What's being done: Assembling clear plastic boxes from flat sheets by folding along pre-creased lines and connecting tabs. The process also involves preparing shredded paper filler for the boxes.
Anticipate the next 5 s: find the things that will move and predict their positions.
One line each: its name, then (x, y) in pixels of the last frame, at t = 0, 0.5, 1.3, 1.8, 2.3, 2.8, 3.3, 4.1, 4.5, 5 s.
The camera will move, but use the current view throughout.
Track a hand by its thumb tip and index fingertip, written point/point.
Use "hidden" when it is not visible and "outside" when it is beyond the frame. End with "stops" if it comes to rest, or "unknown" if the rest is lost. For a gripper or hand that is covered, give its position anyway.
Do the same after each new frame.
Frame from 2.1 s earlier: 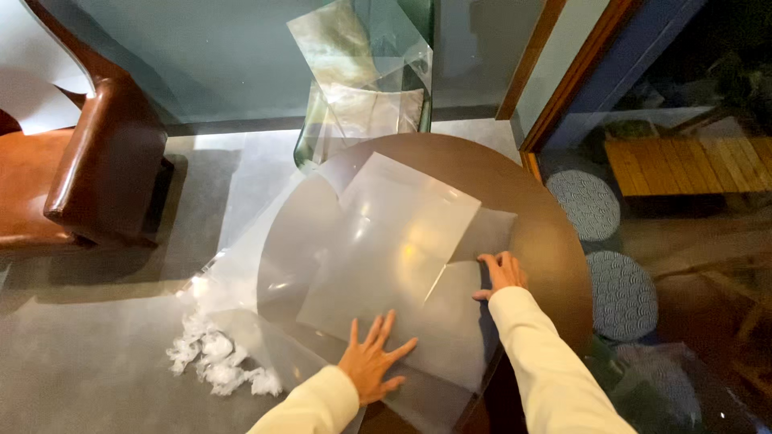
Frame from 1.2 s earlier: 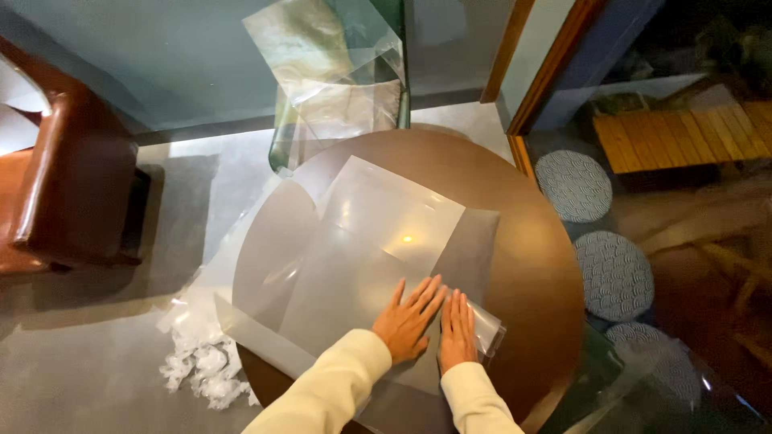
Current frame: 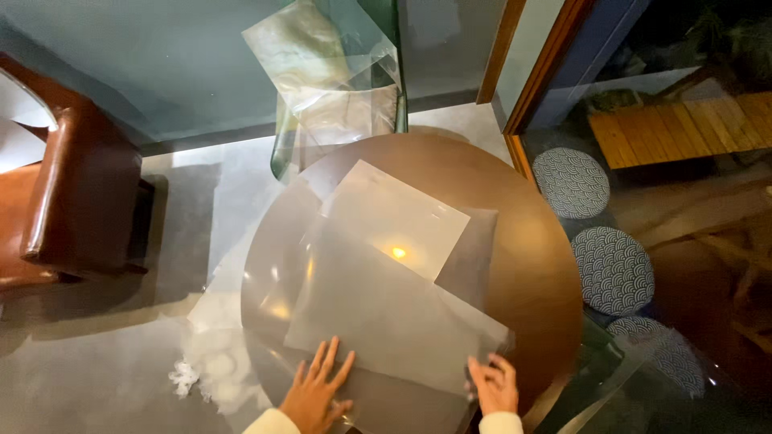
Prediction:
clear plastic box sheet with creased flaps: (362, 307) (363, 308) (377, 298) (373, 301) (380, 295) (379, 296) (377, 300) (402, 292) (412, 295) (403, 288)
left hand: (353, 405)/(354, 355) (383, 392)/(394, 353) (393, 382)/(380, 354) (359, 359)/(357, 338) (357, 364)/(359, 323) (407, 369)/(401, 328) (392, 365)/(399, 329) (360, 342)/(361, 313) (275, 349)/(241, 338) (252, 350)/(234, 308)
right hand: (471, 361)/(488, 357) (480, 372)/(500, 331) (388, 288)/(402, 266) (452, 262)/(455, 273) (449, 262)/(448, 250) (425, 328)/(424, 317) (429, 341)/(434, 335) (429, 383)/(420, 381) (469, 345)/(459, 304) (379, 385)/(397, 328)

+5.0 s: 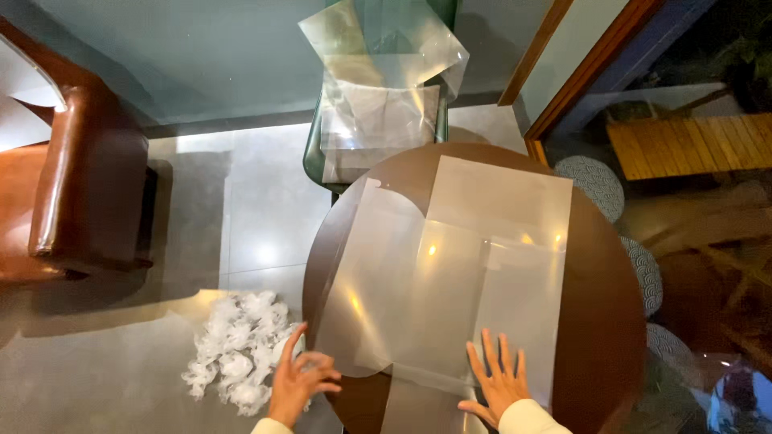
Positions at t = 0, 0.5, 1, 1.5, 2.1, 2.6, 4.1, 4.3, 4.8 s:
left hand: (334, 370)/(304, 323) (308, 383)/(341, 330) (338, 368)/(347, 336) (356, 354)/(356, 353) (362, 337)/(360, 330) (365, 342)/(355, 328) (343, 326)/(339, 329) (345, 320)/(326, 332) (354, 320)/(345, 304)
right hand: (455, 404)/(467, 344) (457, 408)/(470, 346) (456, 408)/(470, 348) (454, 401)/(467, 344) (377, 358)/(444, 320) (379, 351)/(451, 322) (380, 348)/(452, 320) (397, 345)/(453, 320) (479, 334)/(477, 335)

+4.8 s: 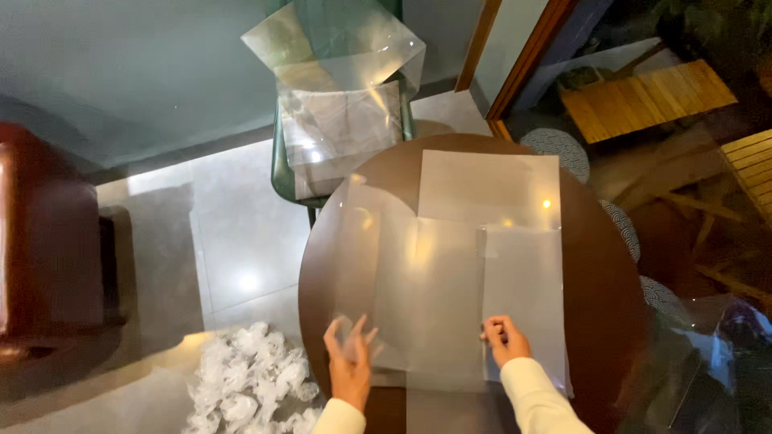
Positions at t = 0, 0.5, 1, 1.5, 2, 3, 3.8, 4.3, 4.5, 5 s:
clear plastic box sheet with creased flaps: (482, 301) (485, 302) (484, 288) (472, 274) (469, 266) (478, 274) (489, 288) (488, 297) (490, 295) (497, 292)
left hand: (360, 340)/(348, 325) (349, 363)/(354, 330) (348, 222)/(360, 201) (342, 230)/(348, 221) (346, 256)/(352, 232) (334, 292)/(320, 289) (322, 352)/(343, 358) (398, 367)/(364, 336) (454, 386)/(439, 350) (477, 355)/(485, 340)
right hand: (487, 325)/(484, 326) (467, 341)/(479, 338) (436, 296)/(441, 285) (394, 233)/(393, 225) (392, 245)/(385, 230) (391, 266)/(391, 232) (470, 251)/(466, 226) (469, 253)/(465, 230) (468, 254)/(464, 239) (523, 218)/(482, 223)

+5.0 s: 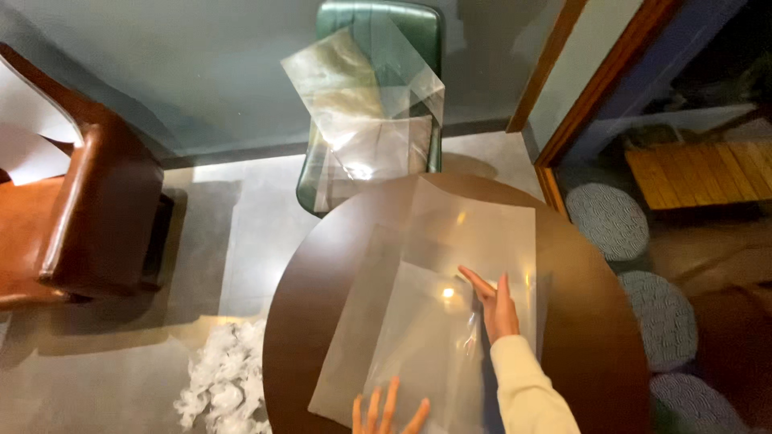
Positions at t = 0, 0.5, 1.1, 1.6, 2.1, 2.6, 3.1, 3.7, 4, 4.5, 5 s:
clear plastic box sheet with creased flaps: (456, 350) (459, 353) (463, 349) (462, 340) (455, 340) (449, 352) (435, 334) (450, 345) (458, 344) (462, 335) (460, 326)
left hand: (420, 414)/(428, 400) (426, 418)/(432, 388) (441, 415)/(443, 368) (429, 388)/(425, 366) (423, 384)/(428, 360) (431, 401)/(424, 353) (446, 404)/(454, 387) (363, 390)/(348, 390) (379, 331)/(370, 323) (424, 265)/(421, 241) (466, 309)/(471, 275)
right hand: (502, 276)/(461, 271) (453, 286)/(458, 286) (452, 290)/(466, 265) (387, 294)/(390, 264) (402, 300)/(404, 269) (453, 373)/(466, 342) unknown

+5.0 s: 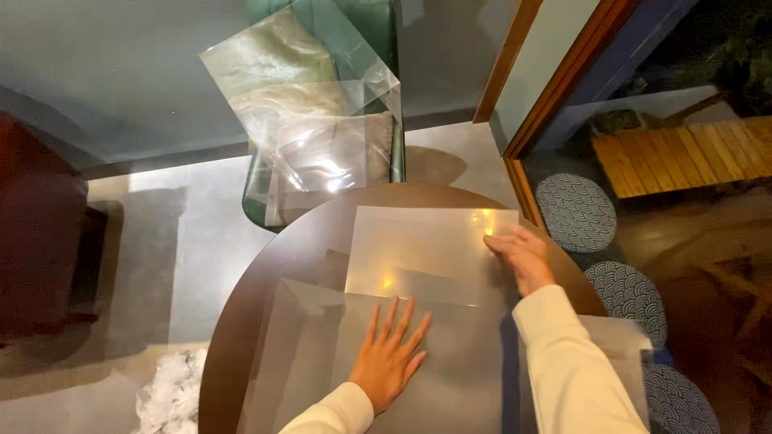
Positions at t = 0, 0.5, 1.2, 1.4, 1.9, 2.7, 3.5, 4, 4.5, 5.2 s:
clear plastic box sheet with creased flaps: (420, 374) (428, 386) (426, 408) (427, 417) (432, 417) (426, 415) (420, 411) (416, 424) outside outside
left hand: (426, 354)/(431, 314) (360, 328)/(364, 311) (331, 320)/(345, 318) (323, 321)/(334, 329) (410, 342)/(407, 301) (410, 346)/(407, 305) unknown
right hand: (487, 244)/(493, 233) (524, 336)/(479, 311) (522, 410)/(471, 396) (525, 411)/(470, 396) (495, 428)/(467, 389) (454, 343)/(473, 311) (461, 374)/(494, 349) outside unknown

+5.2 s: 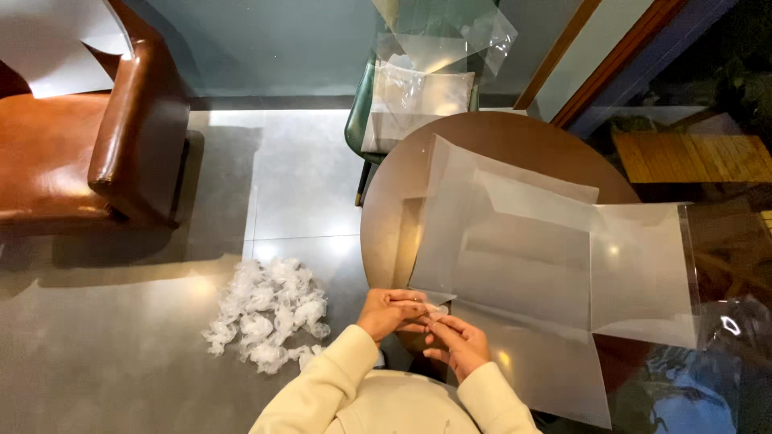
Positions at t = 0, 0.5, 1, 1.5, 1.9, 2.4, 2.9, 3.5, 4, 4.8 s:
left hand: (426, 308)/(426, 300) (423, 313)/(424, 299) (422, 326)/(419, 303) (418, 325)/(416, 302) (420, 325)/(417, 302) (425, 328)/(421, 304) (425, 328)/(422, 305) (423, 326)/(419, 305) (429, 326)/(424, 304) (431, 327)/(426, 308)

